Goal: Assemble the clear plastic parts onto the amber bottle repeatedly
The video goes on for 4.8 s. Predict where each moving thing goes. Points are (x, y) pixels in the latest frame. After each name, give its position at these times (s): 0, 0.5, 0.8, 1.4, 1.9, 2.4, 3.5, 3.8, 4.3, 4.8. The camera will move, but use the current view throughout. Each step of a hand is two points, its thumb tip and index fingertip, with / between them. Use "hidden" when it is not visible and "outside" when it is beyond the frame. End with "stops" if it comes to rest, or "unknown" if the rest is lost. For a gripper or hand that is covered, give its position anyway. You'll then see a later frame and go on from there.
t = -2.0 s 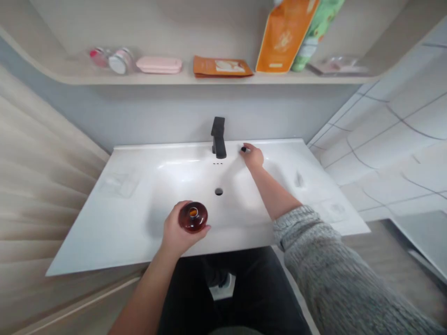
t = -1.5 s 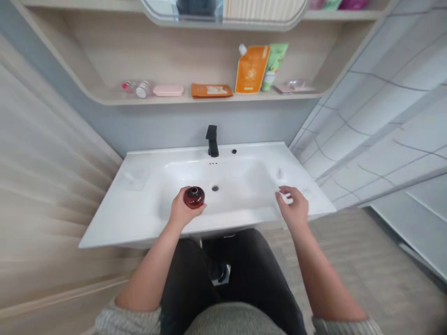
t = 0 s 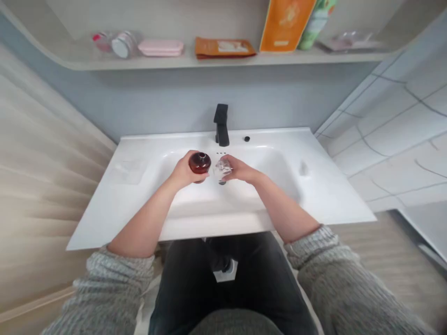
left hand: (207, 175)/(200, 156) (207, 178)/(204, 161) stops

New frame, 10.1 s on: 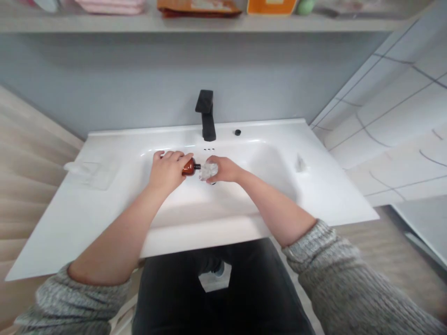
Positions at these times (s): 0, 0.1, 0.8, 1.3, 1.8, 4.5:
amber bottle: (186, 167) (186, 167) (187, 167) (187, 167) (185, 164) (54, 214)
clear plastic bottle: (208, 170) (208, 170) (208, 170) (208, 171) (208, 167) (328, 184)
left hand: (183, 172)/(192, 156) (183, 172)/(193, 156) (183, 172)/(193, 156) (185, 173)/(193, 156) (188, 172)/(188, 152) (86, 215)/(40, 216)
right hand: (208, 182)/(205, 166) (208, 182)/(205, 167) (208, 182)/(205, 166) (208, 181)/(206, 166) (206, 179)/(205, 161) (332, 170)/(341, 155)

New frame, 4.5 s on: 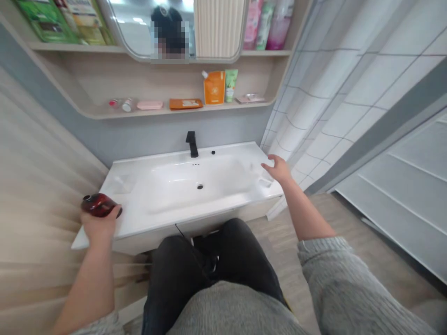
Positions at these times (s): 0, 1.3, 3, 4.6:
clear plastic bottle: (267, 175) (266, 180) (263, 177) (200, 190)
white pump cap: (252, 167) (226, 174) (166, 194) (194, 181)
left hand: (121, 206)/(95, 206) (116, 209)/(79, 209) (169, 195)/(166, 193) (197, 184)/(192, 184)
right hand: (262, 165)/(266, 158) (223, 180)/(224, 179) (259, 182)/(265, 171) (193, 199)/(197, 184)

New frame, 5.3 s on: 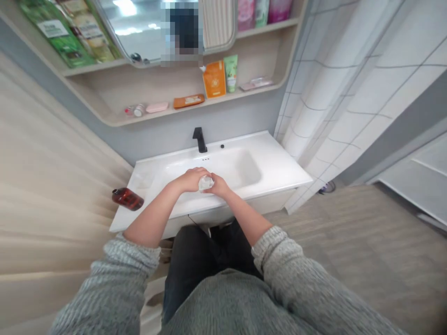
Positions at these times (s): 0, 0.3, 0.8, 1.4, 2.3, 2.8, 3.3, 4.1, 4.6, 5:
clear plastic bottle: (206, 183) (207, 184) (207, 184) (207, 183) (206, 183) (227, 169) (277, 164) stops
white pump cap: (204, 177) (205, 178) (203, 175) (205, 176) (209, 178) (231, 166) (281, 160) stops
right hand: (202, 193)/(206, 179) (202, 193)/(204, 179) (203, 193)/(205, 179) (203, 193)/(205, 178) (203, 191)/(206, 179) (222, 174)/(229, 165) (269, 166)/(281, 160) (221, 188)/(223, 184) stops

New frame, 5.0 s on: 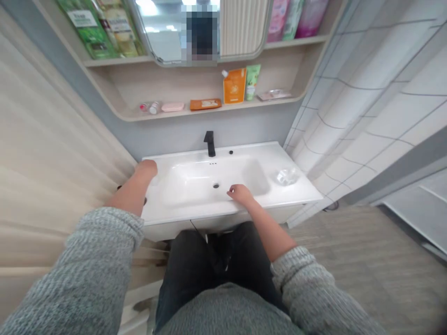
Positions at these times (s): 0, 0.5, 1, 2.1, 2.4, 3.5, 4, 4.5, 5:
clear plastic bottle with white pump: (153, 177) (208, 185) (213, 192) stops
left hand: (167, 159)/(161, 163) (200, 188)/(201, 185) (206, 193)/(210, 188) (208, 194)/(209, 191) (207, 190)/(205, 193) (207, 192)/(206, 188) (206, 192)/(206, 192) (200, 185)/(202, 199) (206, 190)/(204, 195)
right hand: (229, 192)/(229, 193) (225, 193)/(227, 184) (210, 200)/(209, 184) stops

